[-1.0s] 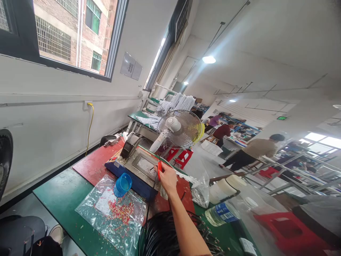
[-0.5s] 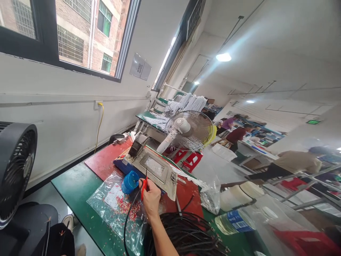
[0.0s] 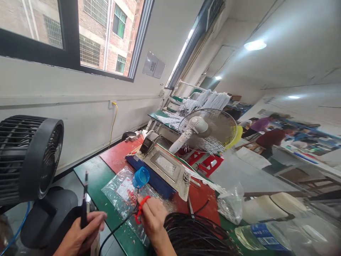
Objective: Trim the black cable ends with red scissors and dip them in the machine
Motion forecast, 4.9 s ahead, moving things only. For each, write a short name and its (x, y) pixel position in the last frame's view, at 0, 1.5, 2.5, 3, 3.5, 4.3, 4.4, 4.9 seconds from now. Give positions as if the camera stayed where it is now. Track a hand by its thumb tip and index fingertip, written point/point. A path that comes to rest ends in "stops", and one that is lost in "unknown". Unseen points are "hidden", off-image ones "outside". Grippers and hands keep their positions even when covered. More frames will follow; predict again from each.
red-handled scissors: (140, 208) (137, 227) (136, 231) (134, 235) (139, 234) stops
small bunch of black cables: (84, 210) (106, 219) (107, 222) (108, 223) (106, 221) (108, 223) (108, 224) (109, 228)
left hand: (100, 218)/(101, 221) (124, 226)/(120, 228) (123, 229)/(118, 231) (124, 234)/(118, 239) (124, 229)/(117, 235) (124, 234)/(120, 235) (123, 234)/(120, 235) (123, 236)/(119, 238)
right hand: (142, 201)/(140, 199) (130, 220)/(129, 219) (128, 224)/(127, 229) (127, 229)/(126, 234) (130, 223)/(129, 230) (131, 224)/(127, 232) (130, 224)/(128, 232) (129, 234)/(129, 238)

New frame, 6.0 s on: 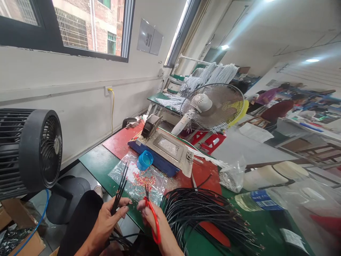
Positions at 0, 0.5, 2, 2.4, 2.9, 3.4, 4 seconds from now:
red-handled scissors: (152, 217) (142, 233) (136, 233) (138, 232) (148, 221) (141, 221) (141, 225)
small bunch of black cables: (116, 203) (114, 205) (113, 211) (115, 211) (113, 206) stops
right hand: (142, 208)/(137, 213) (134, 228)/(131, 244) (131, 222)/(124, 243) (129, 223)/(130, 245) (134, 215)/(136, 220) (133, 214)/(132, 216) (131, 218)/(130, 219)

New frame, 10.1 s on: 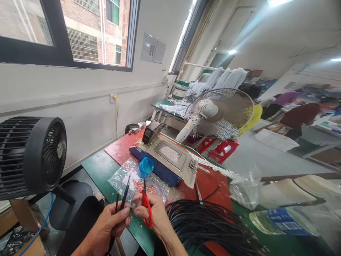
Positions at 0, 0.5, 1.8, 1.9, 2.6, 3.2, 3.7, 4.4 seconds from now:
red-handled scissors: (146, 207) (146, 204) (148, 208) (151, 207) (149, 213) (150, 215) (150, 212) (148, 212)
small bunch of black cables: (120, 208) (115, 203) (119, 201) (123, 204) (129, 210) (130, 211) (129, 207) (127, 207)
left hand: (129, 208)/(129, 216) (131, 200)/(130, 206) (134, 199)/(132, 200) (137, 204)/(135, 204) (140, 210)/(140, 216) (141, 210)/(139, 221) (141, 208)/(139, 214) (137, 205)/(136, 209)
right hand: (133, 214)/(133, 206) (139, 201)/(139, 206) (138, 204)/(145, 214) (142, 199)/(142, 212) (140, 208)/(139, 219) (142, 202)/(138, 223) (144, 198)/(138, 217) (139, 203)/(137, 218)

